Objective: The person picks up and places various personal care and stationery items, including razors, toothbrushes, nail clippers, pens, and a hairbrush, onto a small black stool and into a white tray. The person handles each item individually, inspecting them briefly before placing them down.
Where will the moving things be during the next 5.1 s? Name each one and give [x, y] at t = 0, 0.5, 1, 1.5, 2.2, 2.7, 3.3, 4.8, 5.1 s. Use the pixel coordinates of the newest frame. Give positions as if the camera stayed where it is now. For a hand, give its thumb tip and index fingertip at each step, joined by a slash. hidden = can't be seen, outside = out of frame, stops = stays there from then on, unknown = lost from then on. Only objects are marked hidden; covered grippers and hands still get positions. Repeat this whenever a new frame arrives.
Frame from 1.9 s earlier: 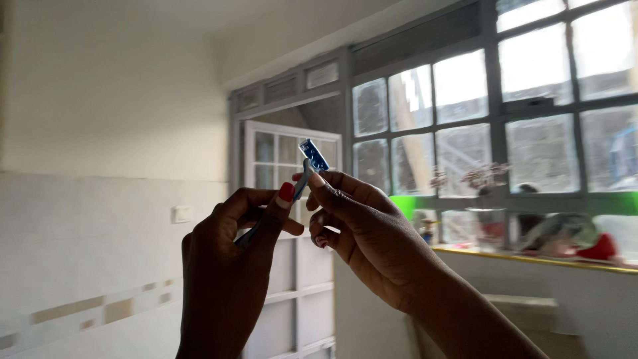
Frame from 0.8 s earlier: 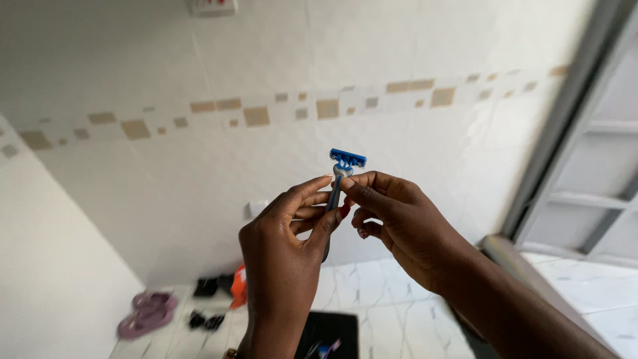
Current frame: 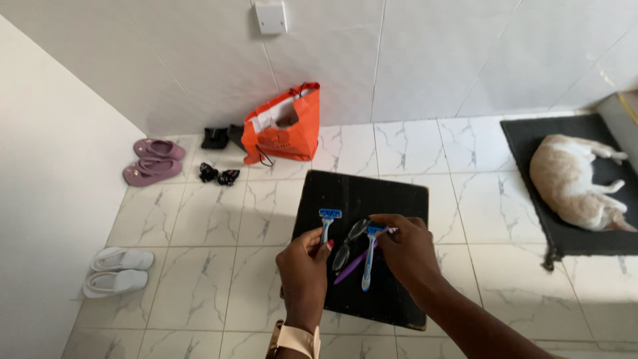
blue disposable razor: [326, 228] [333, 244] [333, 240] [431, 288] hidden hidden hidden hidden hidden
left hand: [329, 244]/[323, 230] [332, 255]/[328, 243] [338, 248]/[316, 234] [616, 205]/[557, 136] unknown
right hand: [376, 231]/[373, 215] [376, 249]/[372, 248] [390, 233]/[398, 229] outside unknown

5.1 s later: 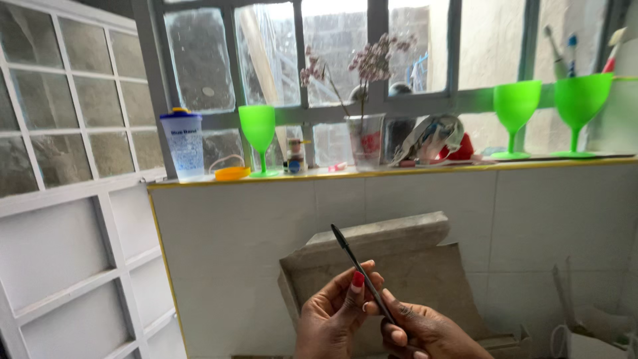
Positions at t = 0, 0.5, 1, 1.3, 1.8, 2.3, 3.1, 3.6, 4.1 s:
black ballpoint pen: [363, 275] [368, 278] [400, 310] [399, 314] [430, 310] [461, 320] [475, 328] outside outside
left hand: [359, 281]/[369, 270] [378, 269]/[368, 265] [402, 296]/[392, 275] [396, 290]/[389, 269] [398, 289]/[389, 267] [437, 295]/[421, 280] [472, 335]/[461, 306] outside outside
right hand: [395, 295]/[375, 309] [421, 306]/[398, 306] [424, 327]/[393, 329] [434, 319]/[411, 320] [452, 330]/[458, 325] [471, 330]/[477, 324] outside/[494, 316] outside outside

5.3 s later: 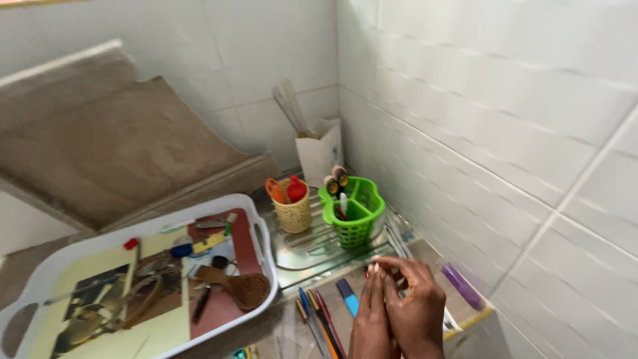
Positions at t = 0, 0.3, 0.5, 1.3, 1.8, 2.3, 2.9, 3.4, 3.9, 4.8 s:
black ballpoint pen: [354, 283] [341, 286] hidden hidden hidden hidden hidden hidden hidden hidden
small petroleum jelly jar with blue lid: [185, 249] [185, 249] [185, 249] [185, 249] [173, 246] [159, 242] [128, 222] [125, 217] [81, 204] outside
red pencil sharpener: [131, 243] [131, 243] [131, 243] [131, 243] [131, 243] [131, 243] [136, 247] [141, 250] [97, 254] outside
left hand: [396, 313]/[375, 268] [258, 261]/[248, 209] [139, 256]/[122, 202] [66, 266]/[45, 241] [146, 268]/[130, 250] [135, 256]/[131, 233] [149, 263]/[144, 246] [142, 249]/[135, 244] [82, 250]/[100, 242] outside
right hand: [384, 273]/[380, 256] [259, 215]/[250, 195] [170, 205]/[155, 181] [109, 235]/[112, 212] [163, 262]/[165, 236] [146, 247]/[151, 229] [129, 200]/[124, 218] [124, 199]/[118, 213] [77, 187]/[74, 200] outside

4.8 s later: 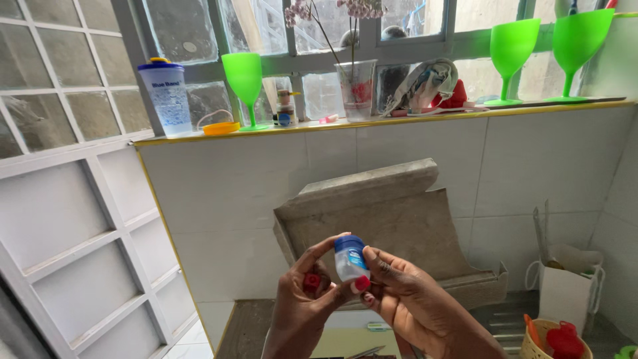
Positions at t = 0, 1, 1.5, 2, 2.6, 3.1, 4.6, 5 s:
small petroleum jelly jar with blue lid: [351, 259] [330, 310] hidden hidden hidden hidden hidden hidden
red pencil sharpener: [312, 282] outside hidden hidden hidden hidden hidden hidden
left hand: [361, 284]/[341, 238] [349, 339]/[315, 279] unknown
right hand: [373, 247]/[354, 259] [379, 268]/[329, 288] unknown

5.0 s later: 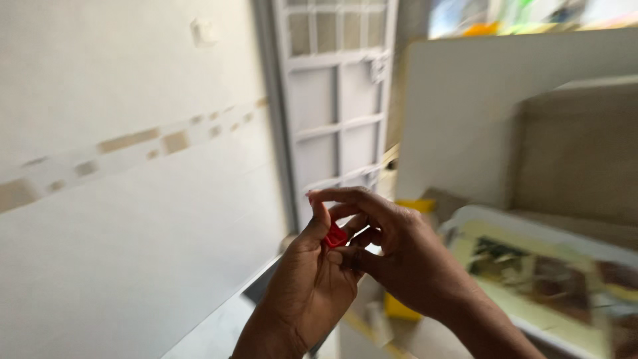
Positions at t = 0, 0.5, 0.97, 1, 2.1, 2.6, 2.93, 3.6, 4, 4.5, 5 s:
red pencil sharpener: [335, 237] outside outside [637, 139] outside outside outside outside outside outside outside
left hand: [315, 198]/[366, 205] [607, 140]/[619, 153] [619, 132]/[592, 139] [619, 130]/[595, 133] outside outside outside outside outside outside outside
right hand: [337, 257]/[317, 197] outside/[623, 107] outside/[617, 141] outside/[619, 143] outside outside outside outside outside outside outside

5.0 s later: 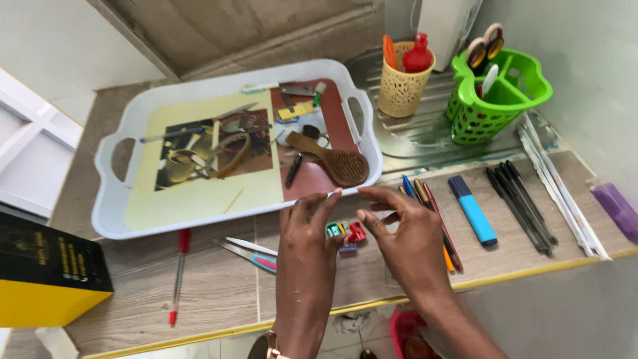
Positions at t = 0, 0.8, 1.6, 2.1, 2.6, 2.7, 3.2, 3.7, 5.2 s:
silver nail clipper: [251, 128] [251, 128] [251, 128] [251, 128] [261, 121] [268, 128] [262, 127] [232, 86] outside
clear blue ballpoint pen: [171, 135] [171, 135] [171, 135] [171, 135] [202, 116] [192, 115] stops
short pencil: [234, 112] [234, 112] [234, 112] [234, 112] [262, 114] [269, 122] [265, 120] [261, 118] hidden

